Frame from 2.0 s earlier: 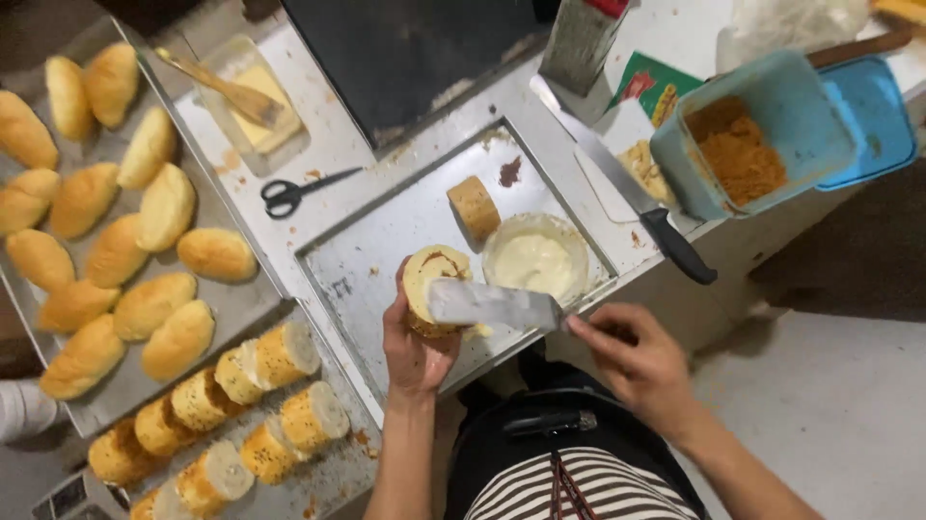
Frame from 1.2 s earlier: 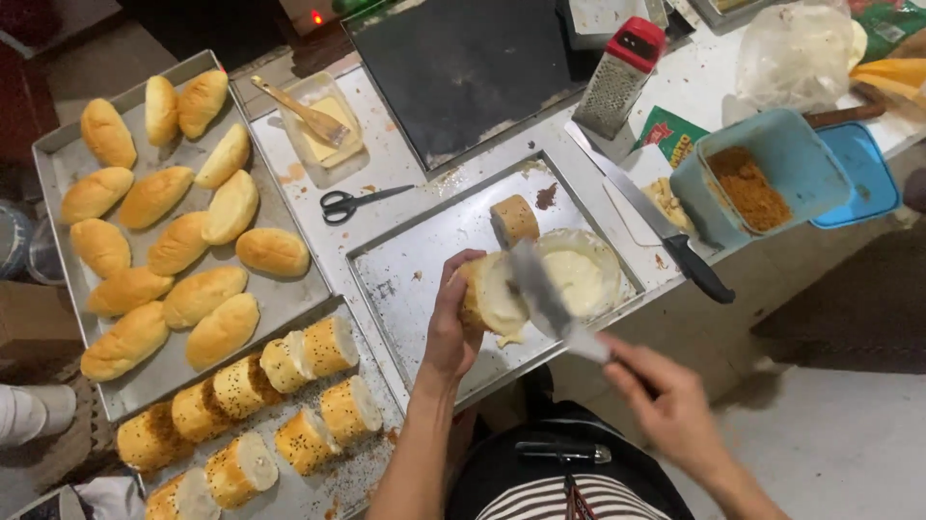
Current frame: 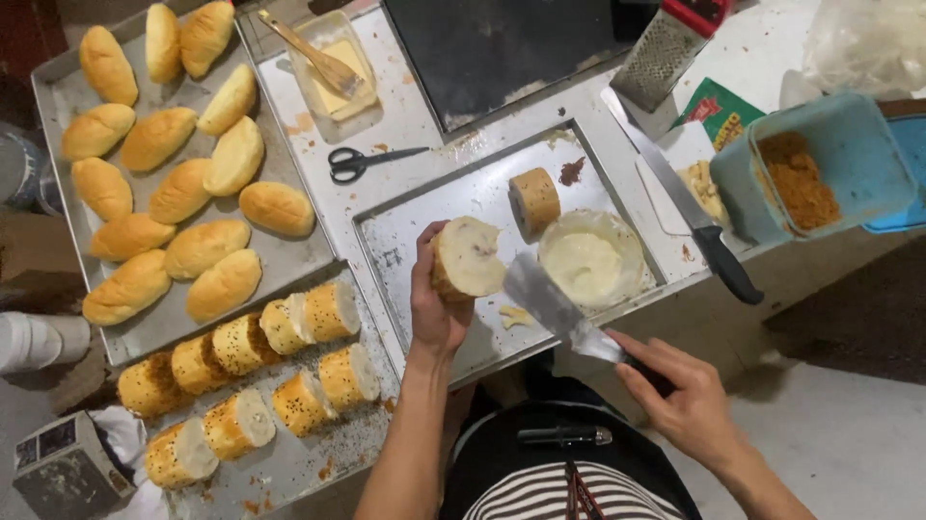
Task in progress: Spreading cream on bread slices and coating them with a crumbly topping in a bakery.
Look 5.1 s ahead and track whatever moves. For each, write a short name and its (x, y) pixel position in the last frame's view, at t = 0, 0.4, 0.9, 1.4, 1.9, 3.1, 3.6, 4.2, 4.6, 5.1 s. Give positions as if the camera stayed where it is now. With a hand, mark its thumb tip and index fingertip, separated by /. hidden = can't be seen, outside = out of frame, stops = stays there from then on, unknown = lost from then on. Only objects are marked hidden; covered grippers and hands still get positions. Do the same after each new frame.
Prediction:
sesame bread roll slice: (466, 259) (499, 286) (485, 257) (472, 301) (523, 285) (489, 282) (503, 287) (518, 283) (485, 282) (455, 308)
offset spatula with black handle: (573, 328) (562, 310) (528, 237) (671, 236) (626, 271) (577, 307) (575, 303) (613, 272) (577, 266) (554, 280)
left hand: (432, 248)/(449, 228) (462, 249)/(487, 237) (459, 259)/(453, 231) (493, 330)/(453, 273) (538, 312)/(507, 259) (473, 311)/(491, 243) (488, 315)/(502, 243) (520, 305)/(513, 253) (475, 303)/(484, 256) (438, 353)/(445, 276)
right hand: (613, 372)/(601, 337) (601, 340)/(596, 307) (567, 280)/(546, 259) (700, 258)/(693, 236) (661, 283)/(672, 290) (632, 345)/(620, 304) (612, 344)/(609, 319) (644, 295)/(640, 287) (644, 317)/(627, 292) (594, 326)/(582, 286)

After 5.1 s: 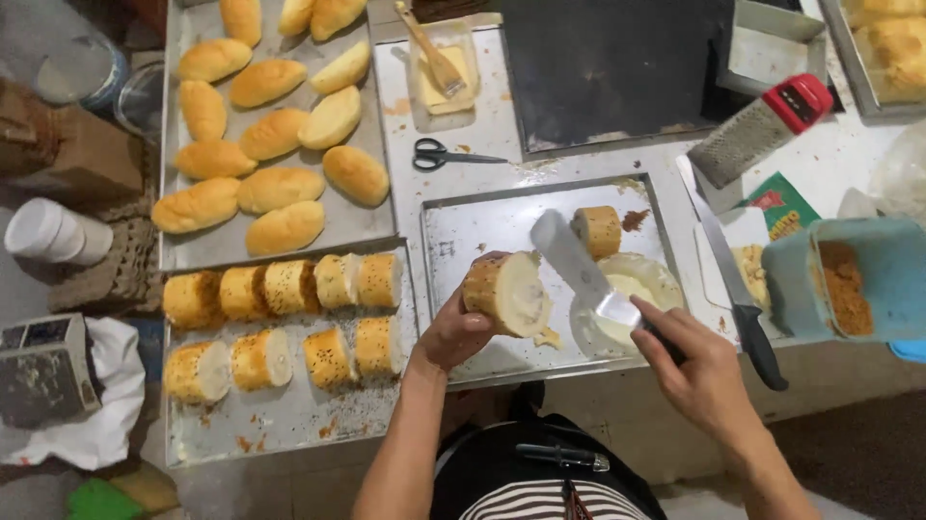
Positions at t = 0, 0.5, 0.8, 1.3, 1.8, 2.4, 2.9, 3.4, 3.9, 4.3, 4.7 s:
sesame bread roll slice: (506, 293) (396, 310) (350, 343) (217, 421) (240, 400) stops
sesame bread roll slice: (596, 231) (596, 231) (596, 231) (596, 231) (596, 231) (596, 231) (596, 231) (557, 227) (551, 233) (581, 274) (545, 268)
offset spatula with black handle: (602, 295) (527, 357) (463, 366) (484, 336) (522, 336) (713, 367) (742, 343) (747, 329) (721, 292) (685, 306) (668, 319)
left hand: (492, 321)/(510, 259) (377, 347)/(397, 277) (325, 381)/(342, 309) (229, 434)/(200, 407) (223, 417)/(185, 416) (478, 343)/(476, 305) (594, 270)/(582, 257) (554, 254)/(573, 195) (559, 266)/(538, 211) (597, 296)/(565, 243) (522, 238)/(548, 242)
right hand: (631, 345)/(626, 308) (555, 398)/(547, 361) (504, 391)/(496, 362) (512, 369)/(515, 344) (545, 371)/(551, 349) (707, 424)/(725, 406) (757, 408)/(762, 383) (774, 385)/(771, 361) (759, 328)/(749, 333) (713, 325)/(714, 337) (706, 359)/(694, 338)

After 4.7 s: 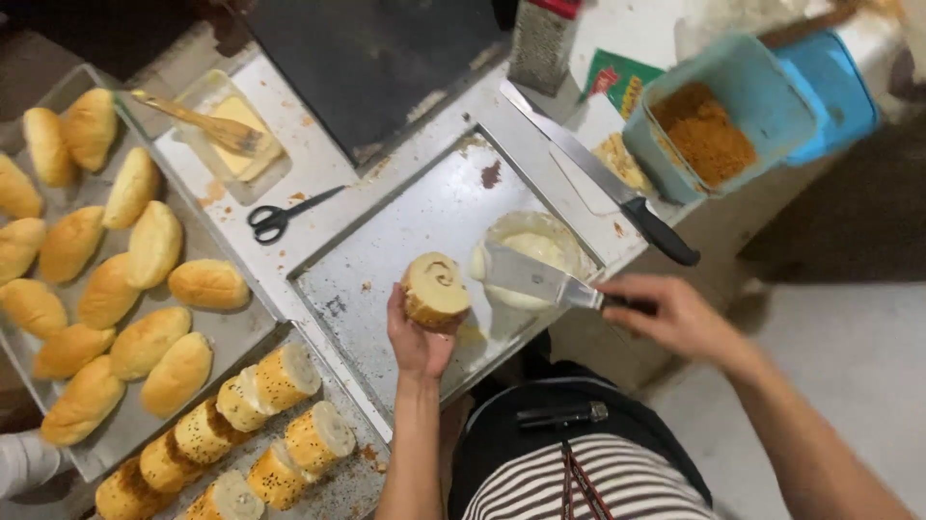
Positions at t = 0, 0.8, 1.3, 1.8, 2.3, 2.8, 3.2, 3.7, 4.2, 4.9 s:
sesame bread roll slice: (434, 290) (454, 258) (461, 272) (461, 256) (466, 271) (460, 287) (420, 286) (423, 310) (459, 300) (402, 289)
offset spatula with black handle: (558, 287) (561, 291) (551, 278) (535, 324) (561, 289) (546, 270) (501, 288) (442, 217) (566, 257) (508, 296)
left hand: (392, 280)/(425, 262) (425, 233)/(460, 220) (425, 247)/(461, 231) (428, 240)/(457, 222) (426, 246)/(463, 231) (429, 257)/(449, 246) (389, 277)/(410, 255) (415, 335)/(382, 300) (484, 330)/(447, 275) (405, 328)/(393, 265)
right hand: (607, 311)/(590, 293) (608, 325)/(597, 282) (585, 325)/(580, 284) (584, 356)/(571, 321) (604, 326)/(598, 293) (586, 314)/(582, 276) (548, 320)/(543, 297) (509, 249)/(496, 225) (605, 270)/(611, 266) (582, 322)/(555, 305)

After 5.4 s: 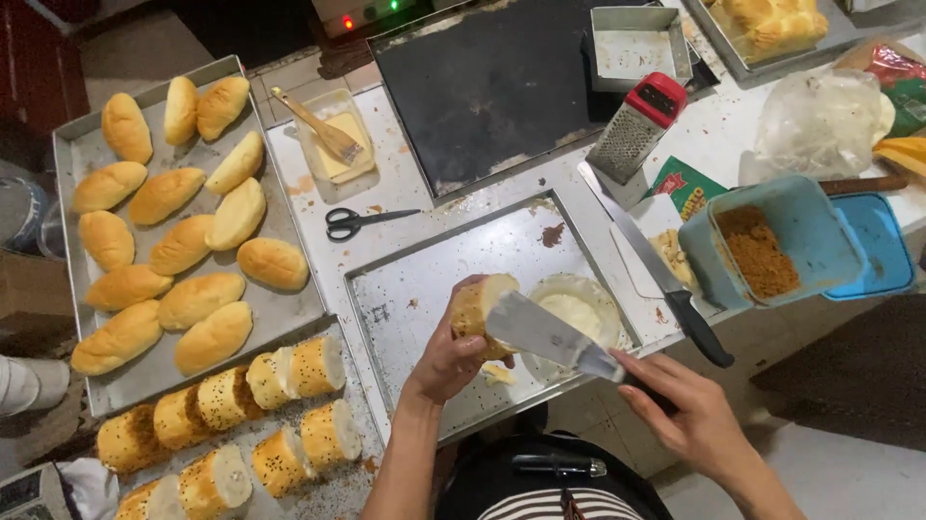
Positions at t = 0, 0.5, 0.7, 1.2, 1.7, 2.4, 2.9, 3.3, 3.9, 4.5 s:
sesame bread roll slice: (483, 313) (486, 324) (479, 320) (500, 323) (451, 307) (480, 289) (509, 342) (460, 367) (426, 355) (426, 355)
offset spatula with black handle: (574, 350) (558, 340) (598, 332) (596, 332) (573, 352) (567, 356) (573, 356) (630, 347) (601, 324) (618, 315)
clear bowl of cream: (569, 324) (569, 324) (569, 324) (569, 324) (569, 324) (569, 324) (569, 324) (569, 324) (569, 324) (590, 272)
left hand: (485, 342)/(489, 282) (487, 362)/(482, 292) (482, 357)/(478, 289) (502, 346)/(489, 298) (447, 337)/(449, 273) (486, 333)/(475, 258) (492, 362)/(508, 308) (468, 391)/(456, 333) (435, 369)/(400, 323) (534, 282)/(523, 269)
right hand: (625, 390)/(613, 348) (596, 388)/(586, 357) (630, 378)/(630, 351) (626, 358)/(620, 344) (632, 400)/(611, 374) (612, 400)/(600, 362) (624, 387)/(614, 362) (680, 374)/(666, 345) (627, 337)/(626, 319) (627, 304)/(624, 309)

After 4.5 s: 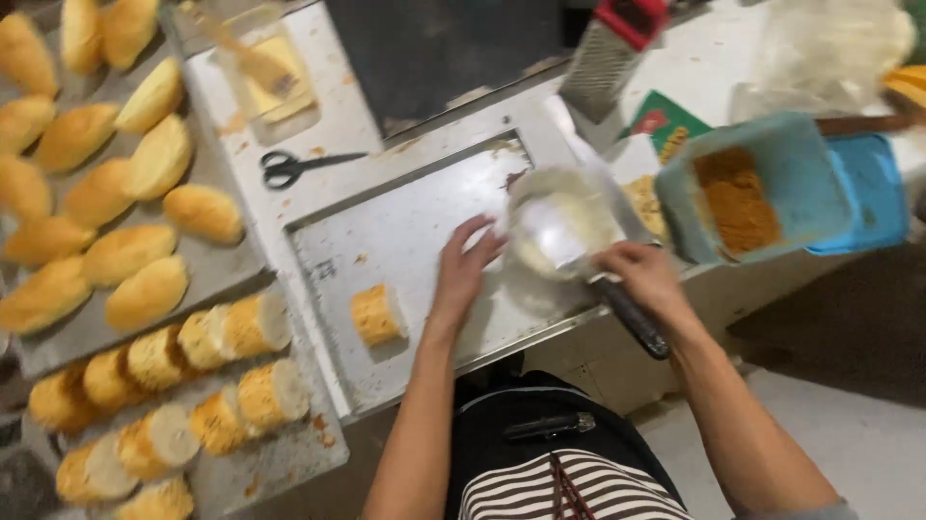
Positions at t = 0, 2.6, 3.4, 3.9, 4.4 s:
sesame bread roll slice: (378, 315) (312, 354) (303, 361) (337, 333) (396, 300)
offset spatula with black handle: (586, 272) hidden (616, 192) stops
clear bowl of cream: (560, 224) hidden (633, 157) stops
blue tub of crumbly topping: (752, 192) (611, 179) (414, 296) stops
left hand: (493, 237)/(484, 221) (345, 381)/(303, 336) (290, 375)/(283, 335) (312, 326)/(316, 299) (392, 281)/(380, 268)
right hand: (598, 259)/(595, 264) (610, 181)/(617, 174) (419, 331)/(397, 279) (405, 293)/(400, 270) (429, 271)/(410, 254)

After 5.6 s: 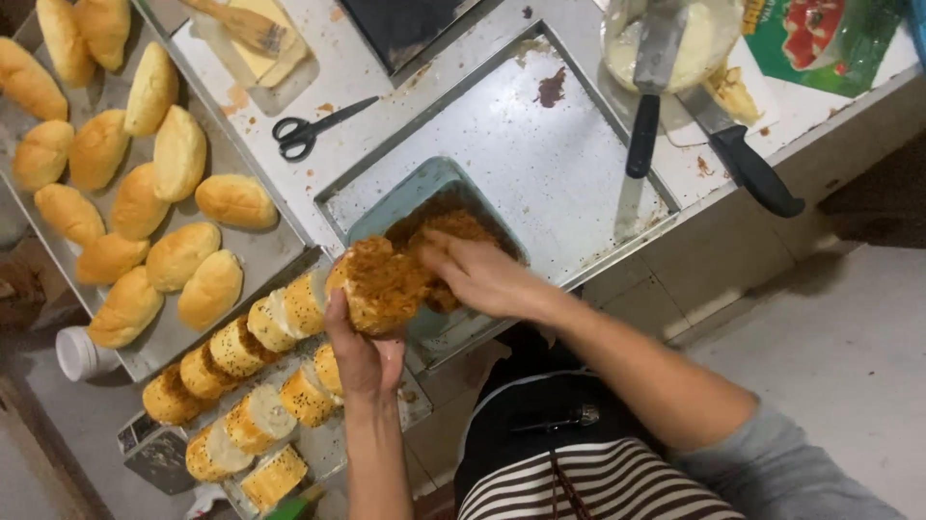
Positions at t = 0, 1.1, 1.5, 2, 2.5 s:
sesame bread roll slice: (376, 286) (443, 262) (406, 262) (417, 264) (413, 275)
left hand: (331, 279)/(353, 242) (458, 294)/(439, 195) (426, 293)/(389, 224) (446, 264)/(394, 243) (413, 285)/(389, 253)
right hand: (430, 256)/(417, 238) (523, 260)/(531, 154) (472, 265)/(453, 236) (430, 225)/(422, 213) (445, 246)/(416, 225)

